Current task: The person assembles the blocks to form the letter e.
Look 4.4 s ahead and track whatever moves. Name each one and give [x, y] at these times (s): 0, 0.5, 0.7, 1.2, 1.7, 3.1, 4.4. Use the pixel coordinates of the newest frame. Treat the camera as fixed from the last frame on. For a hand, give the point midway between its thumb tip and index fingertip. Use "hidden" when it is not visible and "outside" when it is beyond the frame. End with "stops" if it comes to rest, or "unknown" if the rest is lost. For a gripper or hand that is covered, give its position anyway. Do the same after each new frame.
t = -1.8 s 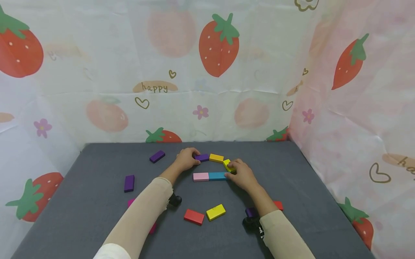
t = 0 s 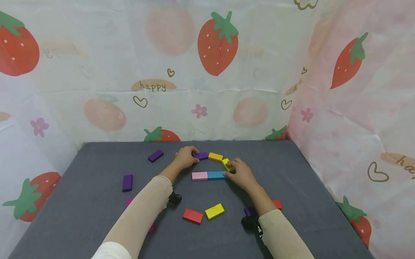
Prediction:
left hand: [197, 155] [197, 154] [197, 154] [193, 152] [184, 149] [156, 151] [156, 153]

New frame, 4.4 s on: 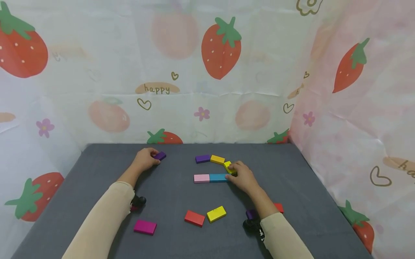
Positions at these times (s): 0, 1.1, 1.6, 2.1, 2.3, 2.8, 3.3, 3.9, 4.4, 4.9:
purple rectangular block: [159, 156] [167, 154] [174, 155] [182, 158] [184, 160] [187, 163] stops
left hand: [159, 155] [167, 153] [174, 154] [181, 157] [183, 158] [186, 161] stops

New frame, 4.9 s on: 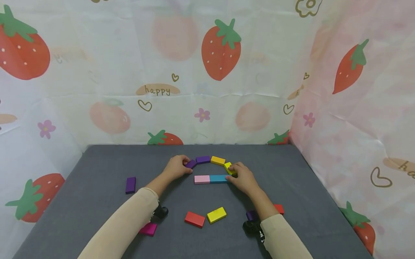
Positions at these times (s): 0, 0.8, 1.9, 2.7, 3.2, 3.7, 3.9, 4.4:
left hand: [189, 163] [189, 163] [190, 163] [186, 159] [176, 157] [162, 162] [154, 165] [138, 172]

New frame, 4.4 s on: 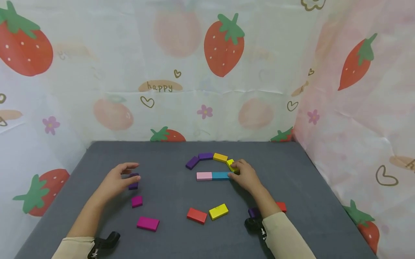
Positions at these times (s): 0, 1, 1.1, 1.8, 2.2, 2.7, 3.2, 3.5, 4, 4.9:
purple rectangular block: [134, 181] [134, 181] [133, 181] [133, 180] [133, 179] [139, 172] [151, 168] [159, 167] [177, 169] [184, 172]
left hand: [141, 168] [136, 176] [136, 176] [136, 176] [136, 174] [141, 169] [152, 165] [160, 164] [175, 165] [183, 168]

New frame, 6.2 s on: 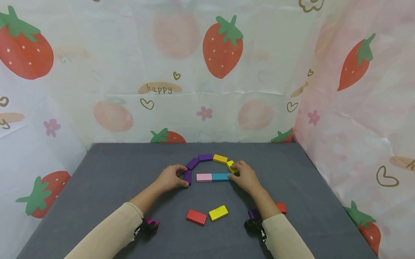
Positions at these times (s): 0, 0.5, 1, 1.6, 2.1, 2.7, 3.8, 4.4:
left hand: [186, 173] [186, 173] [186, 172] [185, 172] [184, 172] [184, 171] [184, 172] [181, 165]

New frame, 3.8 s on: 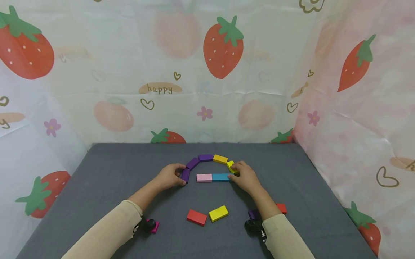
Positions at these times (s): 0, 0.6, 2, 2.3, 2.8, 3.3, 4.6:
left hand: [184, 172] [181, 165] [153, 172] [148, 177] [142, 184] [140, 191] [141, 198]

